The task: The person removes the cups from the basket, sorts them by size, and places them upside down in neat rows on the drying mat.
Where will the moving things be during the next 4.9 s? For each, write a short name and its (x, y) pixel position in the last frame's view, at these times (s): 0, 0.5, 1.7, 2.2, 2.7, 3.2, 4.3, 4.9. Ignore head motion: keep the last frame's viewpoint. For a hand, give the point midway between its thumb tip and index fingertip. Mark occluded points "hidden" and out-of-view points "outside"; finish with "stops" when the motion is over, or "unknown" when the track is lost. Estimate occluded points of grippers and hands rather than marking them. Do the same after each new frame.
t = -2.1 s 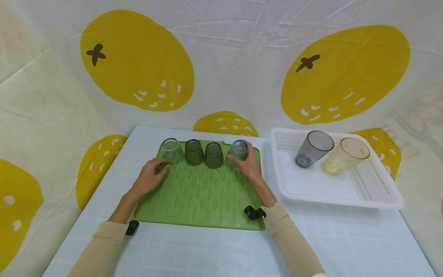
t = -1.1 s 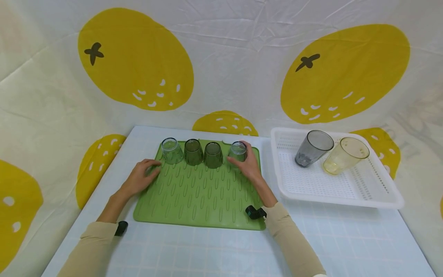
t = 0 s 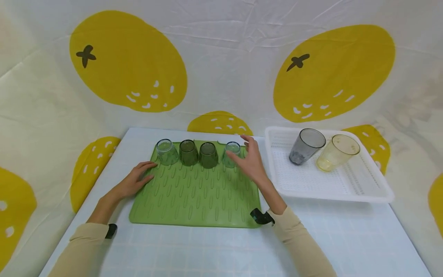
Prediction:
right hand: (235, 144) (246, 137) (294, 124) (307, 128) (307, 136) (306, 142) (303, 135) (304, 136)

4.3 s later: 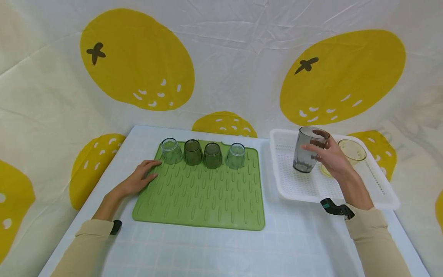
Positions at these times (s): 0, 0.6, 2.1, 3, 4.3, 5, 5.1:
tall smoky gray glass: (309, 150) (310, 150) (285, 146) (252, 157) (231, 162) stops
left hand: (156, 170) (156, 170) (180, 158) (213, 151) (232, 156) (216, 154) (216, 155)
right hand: (309, 138) (310, 139) (283, 139) (248, 151) (225, 168) (236, 168) (238, 166)

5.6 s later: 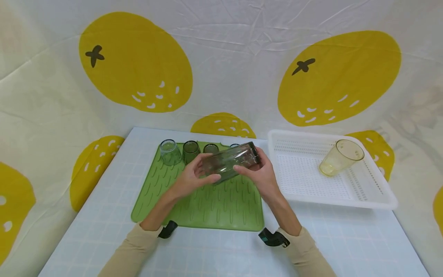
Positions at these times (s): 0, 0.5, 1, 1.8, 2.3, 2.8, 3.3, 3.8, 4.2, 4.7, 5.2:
tall smoky gray glass: (230, 162) (229, 164) (228, 162) (211, 161) (196, 168) (186, 172) (180, 178) (175, 183) (174, 190) stops
left hand: (216, 167) (220, 174) (207, 170) (178, 168) (164, 169) (158, 167) (157, 169) stops
right hand: (240, 157) (231, 154) (227, 153) (208, 153) (191, 161) (180, 166) (173, 172) (166, 178) (165, 186) (165, 187) (175, 183)

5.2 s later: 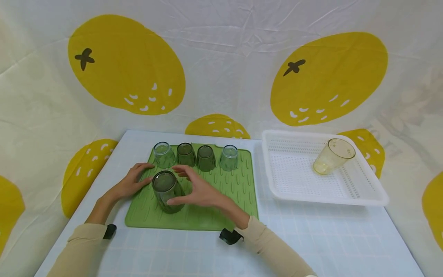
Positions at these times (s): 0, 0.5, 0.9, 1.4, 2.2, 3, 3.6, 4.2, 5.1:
right hand: (168, 185) (184, 180) (199, 175) (220, 168) (258, 153) (300, 135) (332, 130) (345, 143) (340, 151)

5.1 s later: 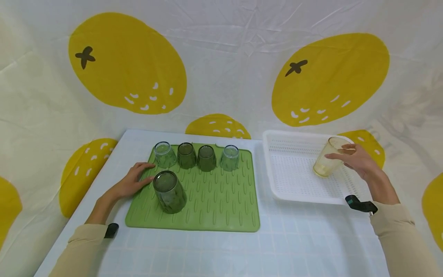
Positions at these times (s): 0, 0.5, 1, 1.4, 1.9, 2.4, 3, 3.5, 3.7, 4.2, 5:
tall yellow glass: (333, 157) (334, 156) (333, 156) (329, 156) (321, 153) (309, 151) (290, 148) (269, 149) (260, 150) (246, 157) (237, 166)
left hand: (151, 173) (149, 169) (150, 158) (155, 152) (170, 148) (187, 148) (215, 154) (238, 158) (246, 156) (248, 155) (233, 157)
right hand: (340, 151) (335, 143) (336, 144) (331, 145) (321, 144) (307, 145) (286, 144) (264, 148) (255, 151) (249, 157) (235, 178)

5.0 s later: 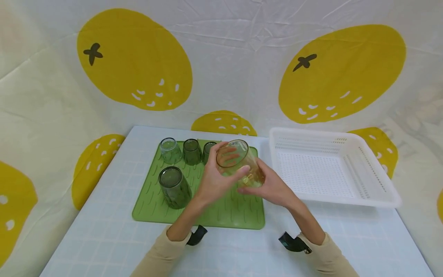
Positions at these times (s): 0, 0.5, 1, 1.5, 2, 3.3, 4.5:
tall yellow glass: (241, 163) (244, 166) (249, 167) (248, 168) (248, 170) (230, 181) (225, 189)
left hand: (237, 155) (229, 158) (230, 164) (229, 172) (229, 177) (198, 159) (168, 153)
right hand: (240, 175) (250, 173) (258, 170) (257, 165) (252, 162) (228, 173) (217, 185)

